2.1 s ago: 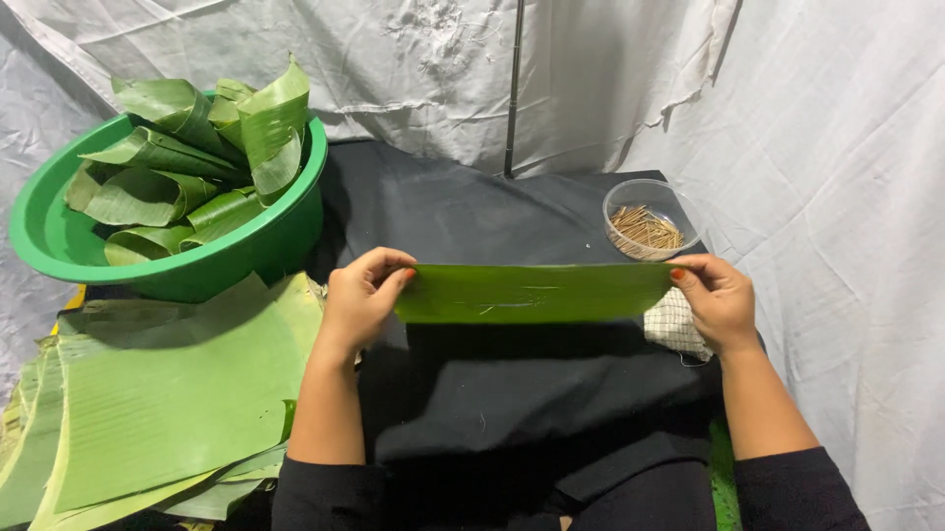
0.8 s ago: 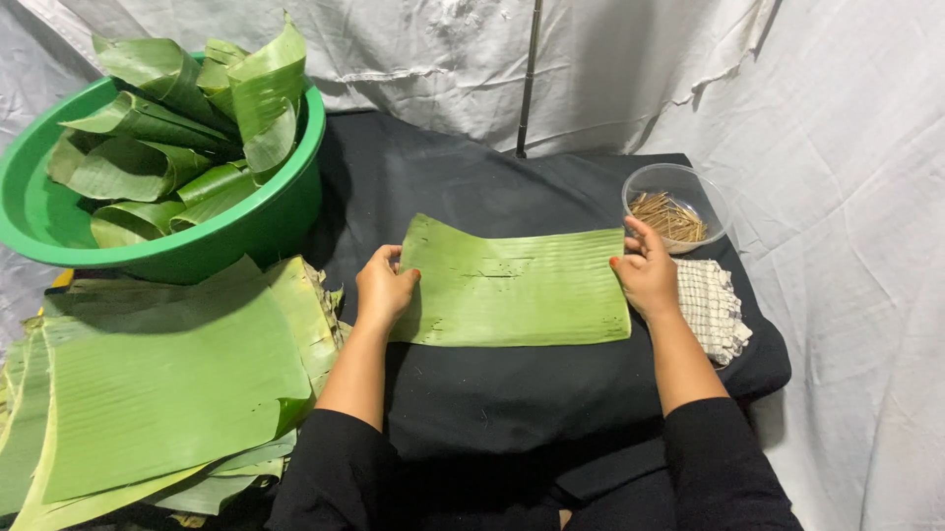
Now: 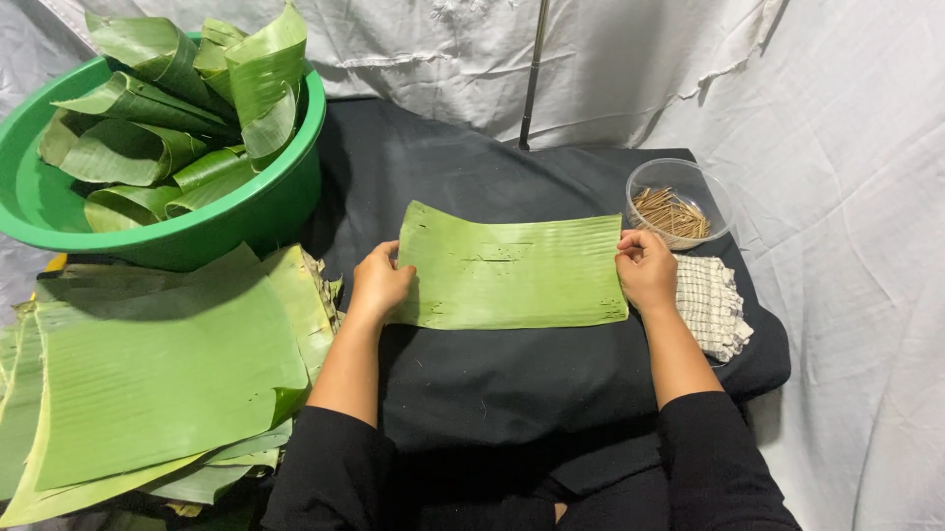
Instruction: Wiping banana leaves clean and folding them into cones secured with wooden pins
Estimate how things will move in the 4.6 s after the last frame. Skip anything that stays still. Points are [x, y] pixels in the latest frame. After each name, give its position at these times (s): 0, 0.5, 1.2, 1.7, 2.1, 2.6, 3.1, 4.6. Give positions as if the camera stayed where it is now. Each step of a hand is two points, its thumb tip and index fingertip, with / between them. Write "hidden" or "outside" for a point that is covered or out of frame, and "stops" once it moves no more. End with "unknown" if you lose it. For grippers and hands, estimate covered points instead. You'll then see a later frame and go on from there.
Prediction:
green banana leaf with small slits: [511, 273] [515, 274] [510, 271] [503, 273] [512, 277] [525, 285] [524, 293] [532, 292]
left hand: [413, 273]/[402, 251] [408, 253]/[395, 245] [438, 274]/[428, 251] [437, 273]/[427, 245] [449, 271]/[437, 236] [451, 272]/[454, 238] [445, 279]/[475, 253] [494, 394]/[524, 335]
right hand: [619, 259]/[618, 251] [622, 258]/[613, 246] [612, 255]/[614, 249] [611, 277]/[594, 264] [608, 286]/[595, 287] [605, 285]/[591, 278] [604, 219]/[570, 210] [552, 258]/[548, 238]

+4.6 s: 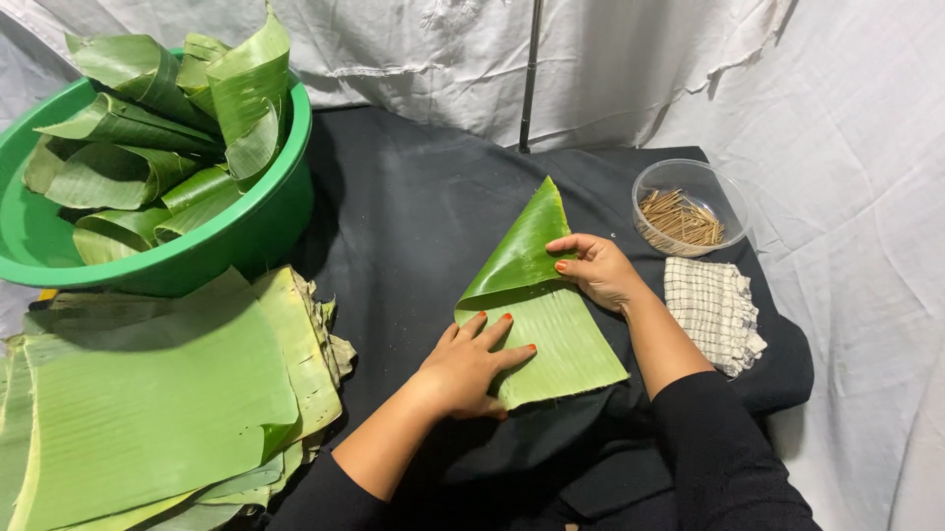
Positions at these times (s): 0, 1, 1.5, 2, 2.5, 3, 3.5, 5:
green banana leaf with small slits: [537, 302] [528, 260] [510, 255] [512, 257] [514, 256] [519, 257] [539, 261] [532, 275]
left hand: [499, 411]/[530, 348] [473, 275]/[482, 278] [463, 274]/[468, 280] [462, 275]/[466, 282] [464, 277]/[445, 259] [467, 283]/[463, 259] [510, 333]/[497, 294] [531, 332]/[525, 309]
right hand: [558, 265]/[553, 244] [563, 268]/[557, 251] [553, 266]/[551, 255] [550, 260]/[550, 244] [558, 254]/[552, 252] [554, 262]/[553, 262] [563, 248]/[558, 268] [581, 246]/[561, 269]

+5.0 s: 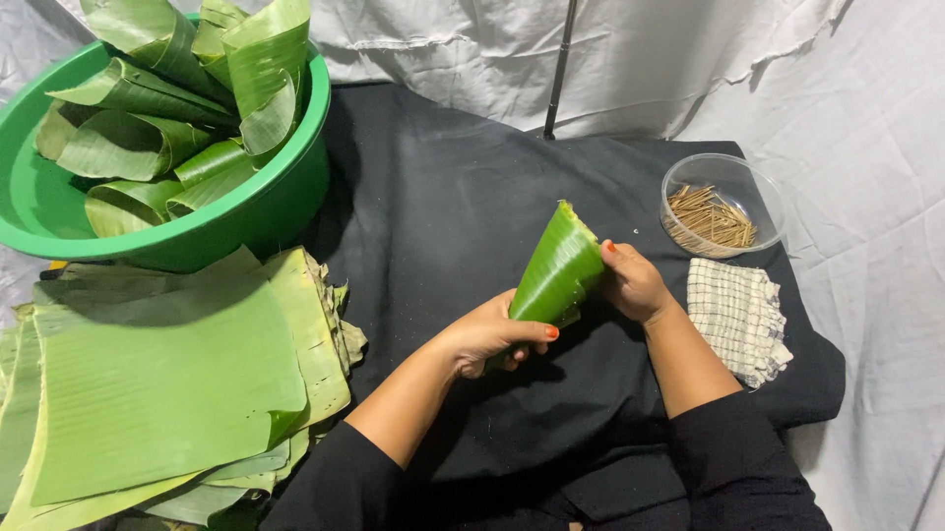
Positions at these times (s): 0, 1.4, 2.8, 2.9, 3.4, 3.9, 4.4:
green banana leaf with small slits: [555, 273] [541, 276] [543, 256] [540, 249] [533, 227] [529, 230] [512, 268]
left hand: [553, 333]/[547, 307] [553, 326]/[525, 279] [533, 289]/[512, 248] [537, 288]/[509, 240] [545, 295]/[505, 245] [507, 268]/[492, 225] [512, 283]/[518, 288]
right hand: [609, 244]/[585, 267] [564, 297]/[564, 275] [561, 269]/[609, 190] [555, 277]/[596, 192] [554, 267]/[539, 232] [576, 254]/[553, 236] [544, 291]/[527, 266]

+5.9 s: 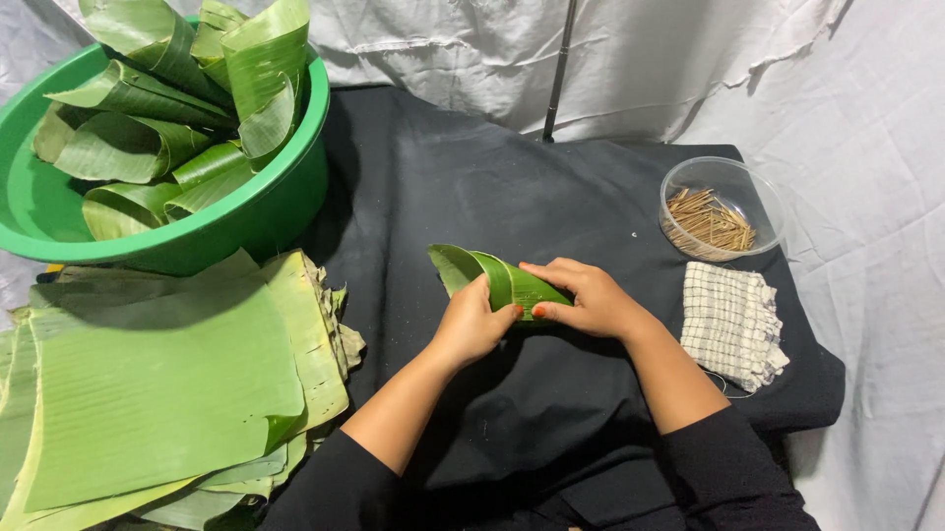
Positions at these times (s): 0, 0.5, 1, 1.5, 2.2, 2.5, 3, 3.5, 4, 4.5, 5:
green banana leaf with small slits: [505, 283] [564, 235] [621, 248] [638, 250] [636, 251] [638, 248] [634, 246] [619, 237] [614, 230] stops
thin wooden pin: hidden hidden hidden hidden hidden [719, 225] [719, 204] [649, 251] [637, 251] [637, 256] [637, 262]
left hand: [521, 315]/[511, 296] [565, 257]/[559, 233] [621, 257]/[618, 242] [638, 259]/[634, 246] [638, 260]/[632, 247] [638, 259]/[633, 244] [633, 255]/[628, 240] [629, 250]/[623, 234] [626, 244]/[619, 229] [631, 247]/[623, 228] [635, 253]/[628, 237]
right hand: [532, 312]/[524, 267] [750, 208]/[702, 174] [779, 195]/[784, 179] [742, 220]/[727, 230] [731, 225]/[726, 230] [728, 234]/[732, 232] [733, 214]/[726, 206] [658, 257]/[660, 251] [650, 267]/[645, 262] stops

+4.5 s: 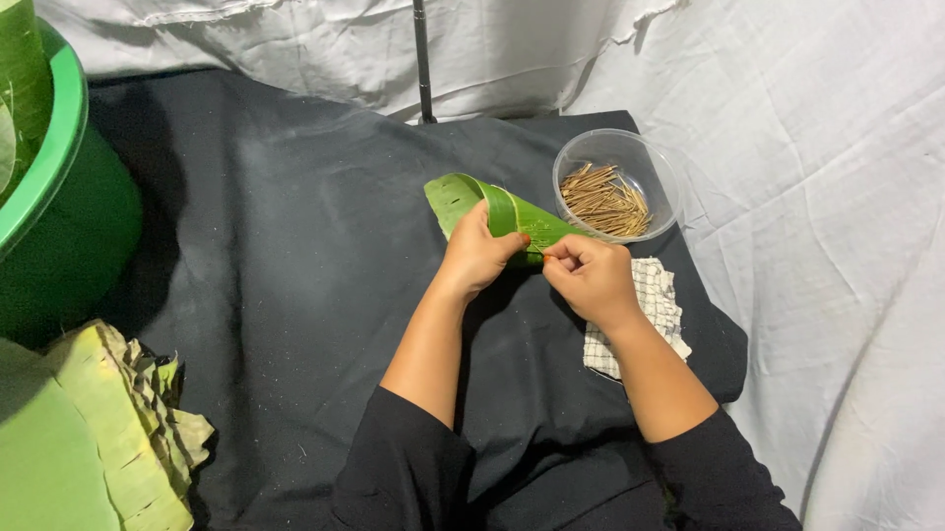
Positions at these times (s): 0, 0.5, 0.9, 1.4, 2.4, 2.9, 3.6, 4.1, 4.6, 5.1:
green banana leaf with small slits: [511, 220] [513, 223] [504, 225] [505, 228] [506, 225] [509, 221] [467, 220] [459, 197] [493, 145] [468, 146]
left hand: [530, 242]/[521, 220] [535, 249]/[527, 230] [513, 240]/[510, 224] [504, 231]/[503, 220] [519, 238]/[515, 222] [531, 242]/[525, 224] [477, 230]/[470, 208] [421, 168]/[408, 155] [411, 178]/[473, 162] [434, 182]/[497, 171]
right hand: [549, 264]/[547, 263] [553, 262]/[550, 260] [548, 256]/[539, 248] [537, 270]/[534, 256] [538, 265]/[531, 257] [539, 255]/[552, 254] [546, 236]/[556, 238] [555, 228]/[553, 220] [580, 222]/[582, 205] [526, 260]/[534, 233]

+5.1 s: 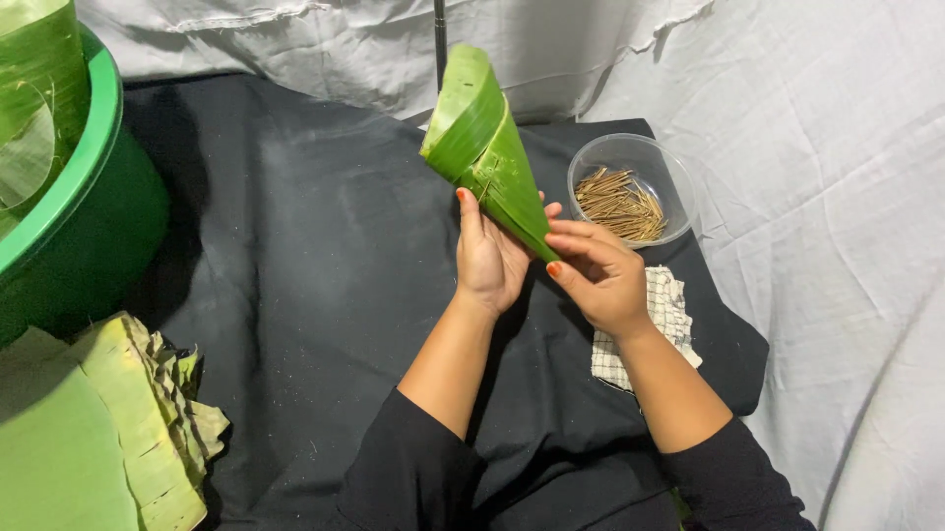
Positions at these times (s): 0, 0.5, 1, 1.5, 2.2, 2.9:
green banana leaf with small slits: [487, 152] [587, 185] [599, 184] [576, 178] [361, 165] [120, 44]
left hand: [452, 186]/[514, 176] [530, 199]/[564, 217] [539, 209]/[591, 270] [496, 265]/[508, 247] [275, 253]/[298, 236] [32, 137]/[58, 138]
right hand: [541, 265]/[549, 238] [607, 231]/[602, 189] [607, 232]/[626, 188] [664, 193]/[608, 163] [461, 134]/[386, 108] outside

